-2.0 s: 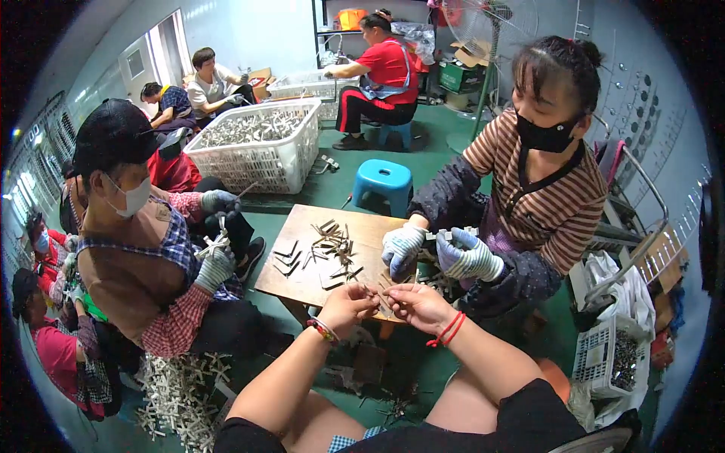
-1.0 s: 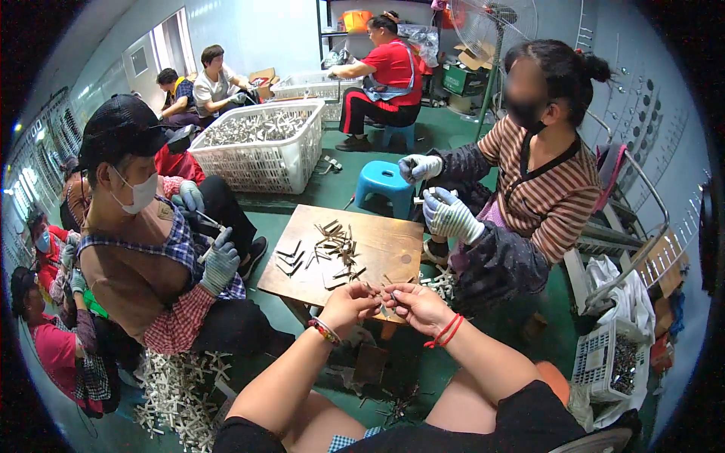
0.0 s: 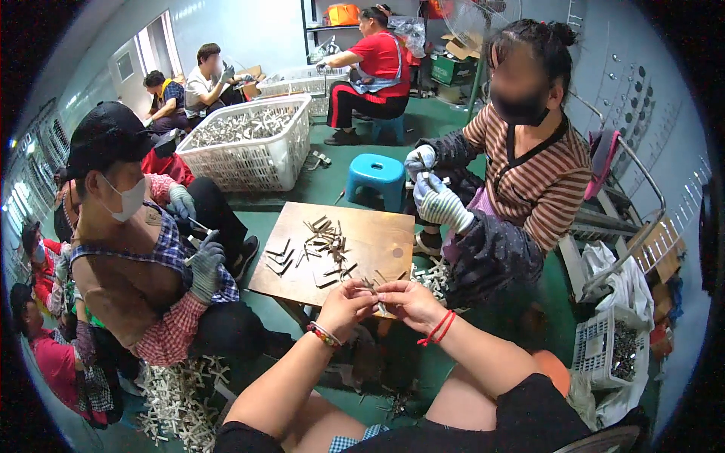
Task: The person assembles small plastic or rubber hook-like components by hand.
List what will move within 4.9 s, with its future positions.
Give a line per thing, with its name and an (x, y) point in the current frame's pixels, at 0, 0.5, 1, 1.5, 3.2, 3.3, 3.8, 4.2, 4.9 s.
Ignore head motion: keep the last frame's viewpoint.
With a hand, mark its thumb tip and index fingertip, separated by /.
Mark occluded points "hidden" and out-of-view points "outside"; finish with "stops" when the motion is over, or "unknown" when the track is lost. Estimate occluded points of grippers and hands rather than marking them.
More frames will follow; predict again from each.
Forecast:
left hand: (374, 297)/(373, 292) (371, 296)/(369, 293) (380, 289)/(380, 285) (378, 301)/(381, 294) (326, 278)/(316, 282) (327, 278)/(316, 282) (337, 275)/(333, 273) (336, 280)/(335, 279) (345, 283)/(344, 278)
right hand: (383, 293)/(378, 289) (383, 296)/(379, 294) (392, 286)/(391, 285) (386, 297)/(385, 292) (367, 259)/(368, 256) (369, 259)/(369, 255) (358, 269)/(354, 263) (357, 279)/(355, 274) (348, 275)/(345, 271)

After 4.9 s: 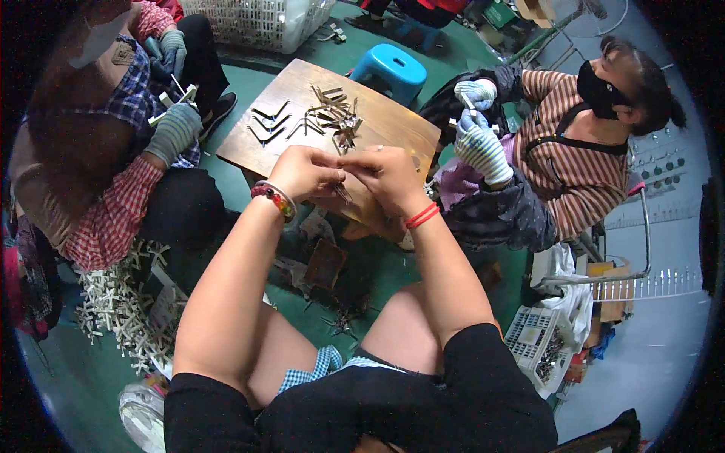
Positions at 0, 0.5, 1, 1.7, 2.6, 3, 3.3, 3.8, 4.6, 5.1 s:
bunch of V-shaped metal clips: (336, 179) (313, 152) (298, 160) (305, 171) (314, 178) (317, 175) (317, 175) (319, 172) stops
left hand: (341, 175)/(340, 168) (315, 147)/(312, 141) (300, 160)/(297, 156) (300, 165)/(297, 155) (306, 168)/(303, 163) (308, 167)/(307, 162) (306, 166)/(308, 162) (308, 162)/(306, 162) (317, 159)/(308, 155) (309, 158)/(302, 150)
right hand: (351, 167)/(349, 161) (344, 129)/(351, 130) (339, 177)/(343, 169) (332, 183)/(337, 180) (325, 179)/(325, 176) (354, 149)/(357, 138) (363, 145)/(366, 142) (351, 182)/(354, 172) (336, 179)/(336, 172) (346, 148)/(346, 147)

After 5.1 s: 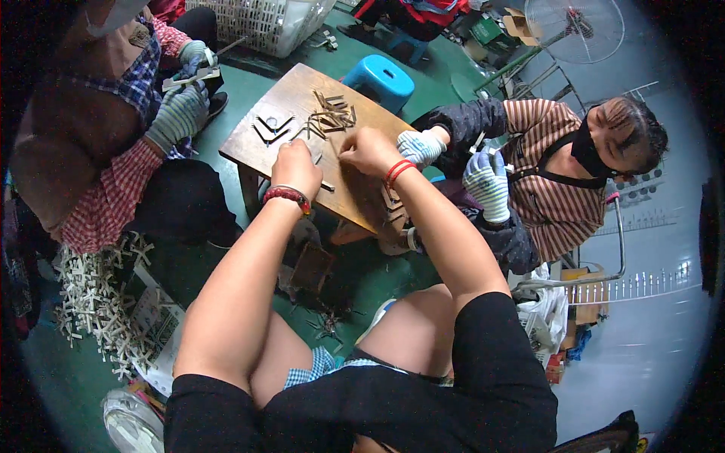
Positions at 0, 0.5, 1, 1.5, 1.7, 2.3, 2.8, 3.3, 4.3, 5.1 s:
bunch of V-shaped metal clips: (319, 172) (323, 173) (326, 174) (326, 177) (326, 179) (331, 164) (303, 174) (315, 174) stops
left hand: (308, 162)/(302, 153) (320, 165)/(307, 150) (326, 159)/(304, 151) (321, 169)/(312, 156) (318, 166)/(310, 153) (324, 161)/(322, 157) (301, 158)/(293, 158) (311, 164)/(304, 164) (306, 159)/(297, 149) (304, 158)/(298, 149)
right hand: (344, 154)/(343, 153) (318, 124)/(322, 121) (332, 143)/(330, 132) (351, 122)/(355, 118) (371, 164)/(376, 163) (352, 181)/(360, 178) (330, 172)/(335, 169) (335, 163)/(327, 160) (347, 130)/(343, 120) (341, 139)/(337, 132)

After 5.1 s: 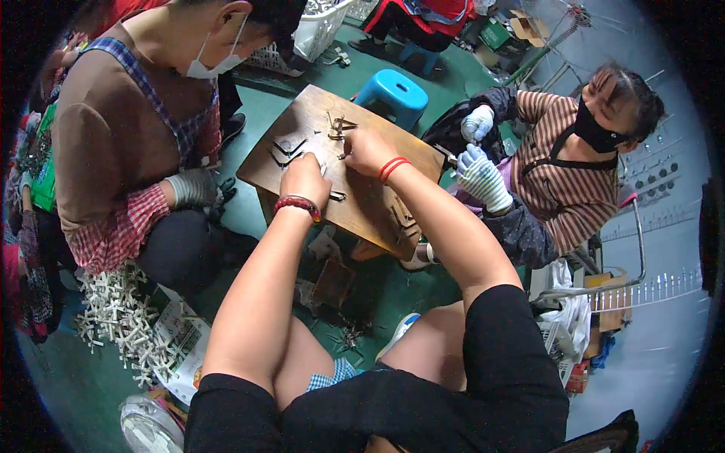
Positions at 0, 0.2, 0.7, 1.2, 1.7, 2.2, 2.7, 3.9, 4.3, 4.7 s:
bunch of V-shaped metal clips: (331, 187) (331, 187) (330, 186) hidden hidden hidden (361, 200) (368, 212) (367, 211) (367, 217)
V-shaped metal clip: hidden (348, 152) (363, 147) hidden hidden hidden (381, 160) stops
left hand: (318, 176)/(312, 168) (317, 177)/(312, 168) (318, 176)/(312, 169) (354, 171)/(344, 170) (358, 172)/(353, 161) (358, 156)/(357, 133) (366, 201)/(367, 203) (382, 215)/(381, 211) (383, 217)/(383, 211) (387, 220)/(387, 213)
right hand: (353, 157)/(349, 150) (356, 153)/(353, 148) (360, 139)/(367, 139) (358, 170)/(367, 166) (366, 163)/(365, 162) (387, 166)/(385, 166) (424, 215)/(417, 200) (401, 220)/(392, 213) (395, 218)/(391, 216) (395, 217)/(392, 216)

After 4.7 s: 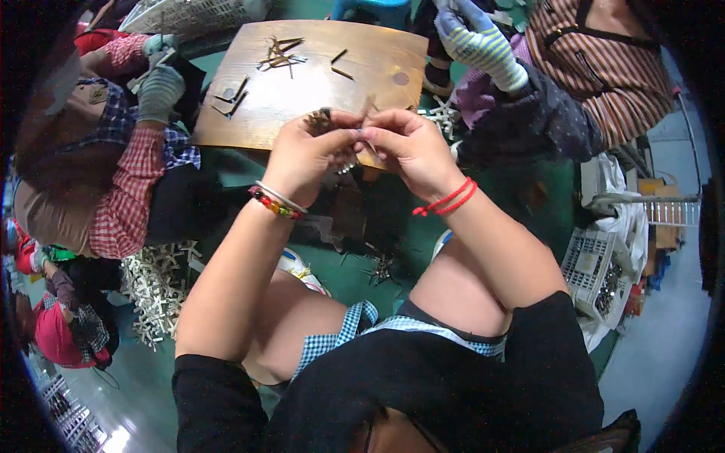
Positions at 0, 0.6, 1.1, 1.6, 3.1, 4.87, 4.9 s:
bunch of V-shaped metal clips: (331, 138) (325, 155) (329, 157) (330, 140) (325, 133) (262, 123) (261, 123)
V-shaped metal clip: (365, 131) (362, 146) (388, 91) (385, 98) hidden hidden hidden
V-shaped metal clip: hidden hidden hidden hidden (345, 126) (254, 98) (246, 92)
left hand: (358, 134)/(358, 125) (352, 147)/(352, 139) (335, 142)/(342, 136) (338, 130)/(341, 125) (336, 127)/(334, 123) (269, 112)/(264, 112) (267, 111)/(263, 112)
right hand: (368, 128)/(366, 127) (367, 144)/(370, 147) (407, 104)/(403, 97) (416, 110)/(406, 86) (356, 120)/(351, 120) (269, 85)/(272, 83) (261, 81)/(264, 81)

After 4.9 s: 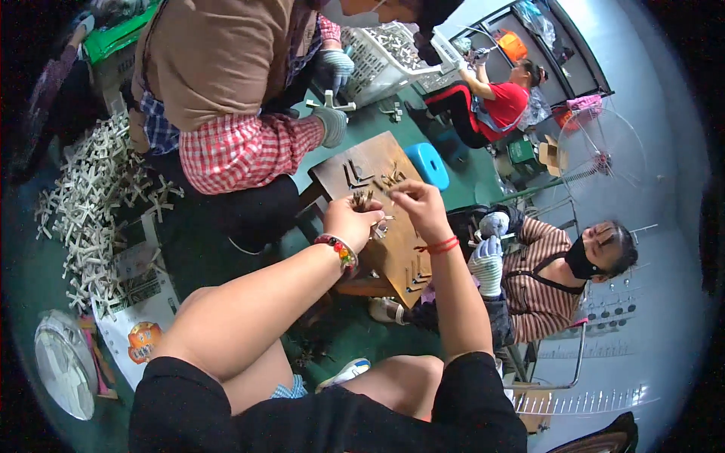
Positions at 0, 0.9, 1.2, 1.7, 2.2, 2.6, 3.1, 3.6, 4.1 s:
bunch of V-shaped metal clips: (369, 213) (373, 232) (388, 249) (409, 266) (407, 282) (411, 260) (412, 262) (405, 274) (398, 280)
V-shaped metal clip: (385, 190) (363, 167) stops
left hand: (381, 212)/(378, 209) (390, 228)/(387, 219) (402, 246)/(402, 242) (422, 265)/(420, 260) (419, 267)/(418, 263) (415, 256)/(415, 250) (420, 266)/(425, 261) (412, 290)/(417, 285) (407, 285)/(408, 284)
right hand: (394, 193)/(391, 193) (428, 246)/(437, 235) (442, 265)/(436, 259) (441, 265)/(438, 269) (423, 267)/(419, 261) (425, 258)/(423, 256) (424, 260)/(421, 254) (416, 289)/(420, 278) (419, 289)/(420, 288)

